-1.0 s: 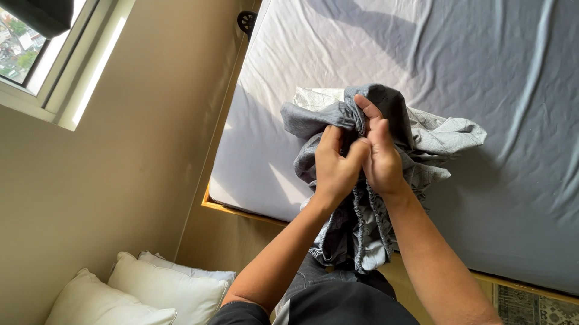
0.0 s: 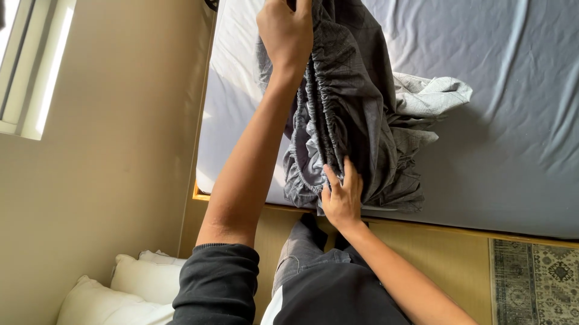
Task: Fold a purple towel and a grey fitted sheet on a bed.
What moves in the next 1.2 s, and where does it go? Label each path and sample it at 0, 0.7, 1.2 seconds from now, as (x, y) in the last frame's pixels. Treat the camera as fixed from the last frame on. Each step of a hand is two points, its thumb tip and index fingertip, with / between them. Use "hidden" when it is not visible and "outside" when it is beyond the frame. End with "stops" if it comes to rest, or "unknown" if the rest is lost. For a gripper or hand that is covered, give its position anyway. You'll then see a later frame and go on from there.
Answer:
grey fitted sheet: (348, 113) (329, 115) (408, 52)
left hand: outside/(296, 10) (245, 14)/(212, 6) outside
right hand: (325, 184)/(326, 163) (363, 189)/(352, 186) outside

